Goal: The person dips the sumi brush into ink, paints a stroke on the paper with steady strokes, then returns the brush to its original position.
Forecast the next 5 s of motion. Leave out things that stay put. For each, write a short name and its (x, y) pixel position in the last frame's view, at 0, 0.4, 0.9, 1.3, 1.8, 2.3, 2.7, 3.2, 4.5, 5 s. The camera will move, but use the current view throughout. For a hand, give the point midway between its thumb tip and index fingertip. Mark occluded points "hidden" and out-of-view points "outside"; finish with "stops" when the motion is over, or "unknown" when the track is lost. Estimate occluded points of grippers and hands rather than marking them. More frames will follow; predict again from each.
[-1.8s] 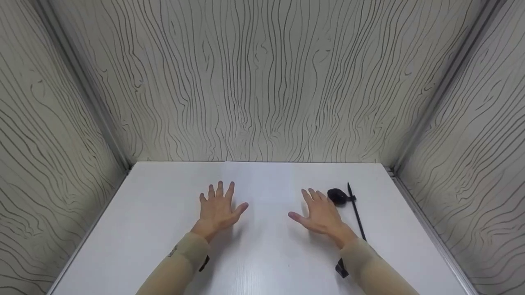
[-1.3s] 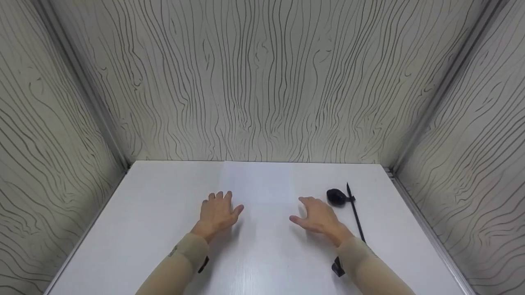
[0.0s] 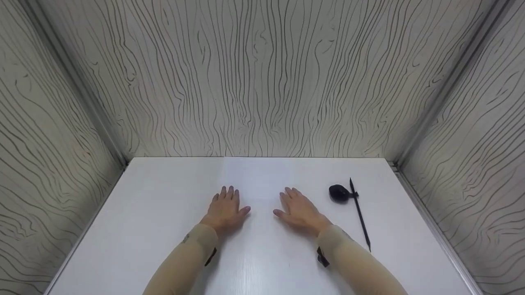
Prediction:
white sheet of paper: (259, 178) (259, 178) (258, 180) (258, 182) (259, 184) (259, 188) (260, 192) (261, 197) (263, 212) (265, 217)
left hand: (249, 206) (251, 208) (251, 211) (251, 213) (252, 217) unknown

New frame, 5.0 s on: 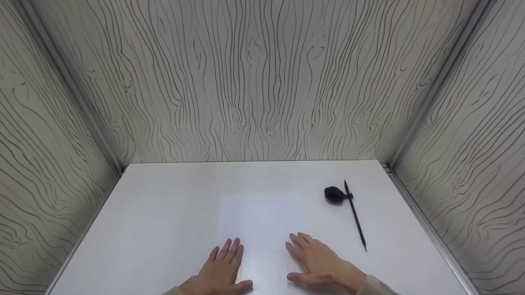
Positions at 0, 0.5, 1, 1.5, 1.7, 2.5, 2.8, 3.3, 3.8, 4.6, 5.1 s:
black sumi brush: (355, 216) (355, 216) (355, 216) (355, 216) (355, 216) (355, 215) (356, 216) (353, 215) (350, 216) (346, 198) (355, 182)
right hand: (291, 265) (292, 268) (297, 261) (318, 245) (328, 240) (360, 226) (361, 226) (360, 228) (356, 230) (352, 209) (359, 188)

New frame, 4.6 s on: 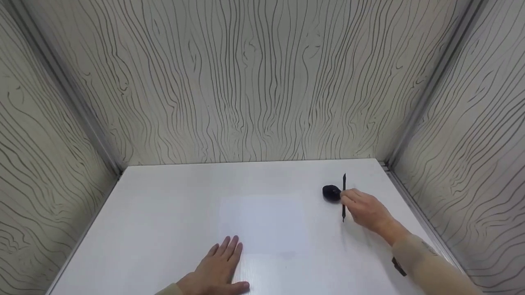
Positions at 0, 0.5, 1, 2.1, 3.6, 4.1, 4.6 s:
black sumi brush: (344, 197) (352, 181) (362, 166) (363, 174) (352, 174) (340, 181) (340, 180)
right hand: (350, 208) (357, 187) (369, 172) (373, 179) (360, 178) (346, 187) (345, 188)

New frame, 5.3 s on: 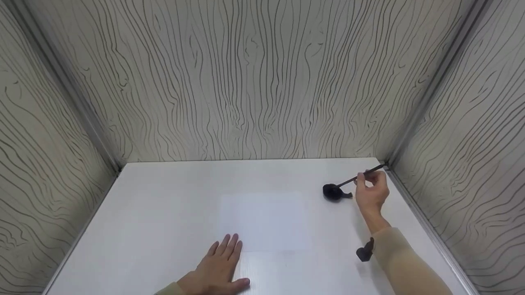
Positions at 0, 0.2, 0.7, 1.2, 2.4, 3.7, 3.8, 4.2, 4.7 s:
black sumi brush: (362, 175) (363, 176) (367, 181) (368, 181) (376, 174) (379, 173) (380, 172) (377, 176) (377, 179)
right hand: (369, 180) (372, 182) (375, 187) (378, 187) (387, 177) (391, 177) (393, 175) (390, 178) (387, 183)

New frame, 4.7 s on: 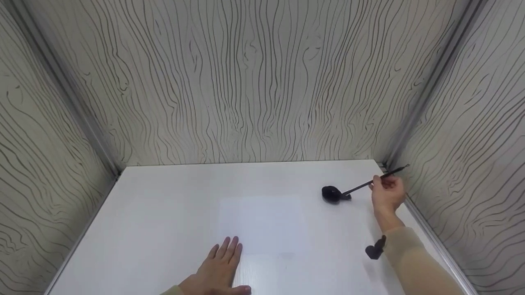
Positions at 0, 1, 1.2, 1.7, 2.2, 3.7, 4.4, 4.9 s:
black sumi brush: (375, 180) (375, 179) (375, 182) (385, 179) (380, 173) (301, 182) (277, 192) (265, 194)
right hand: (385, 184) (387, 184) (387, 185) (398, 182) (392, 176) (311, 183) (286, 193) (275, 195)

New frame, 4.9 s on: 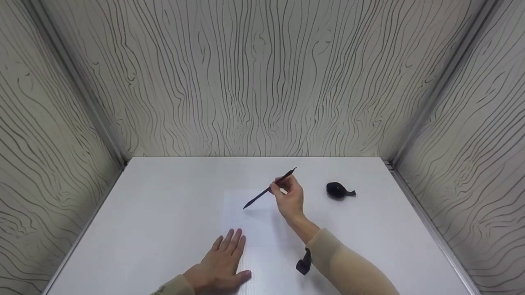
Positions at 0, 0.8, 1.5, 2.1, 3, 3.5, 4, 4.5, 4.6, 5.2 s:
black sumi brush: (270, 188) (260, 190) (260, 193) (267, 193) (276, 192) (283, 192) (291, 191) (298, 191) (299, 191) (306, 190)
right hand: (279, 189) (270, 191) (269, 194) (274, 194) (284, 194) (291, 193) (299, 193) (307, 193) (308, 193) (314, 192)

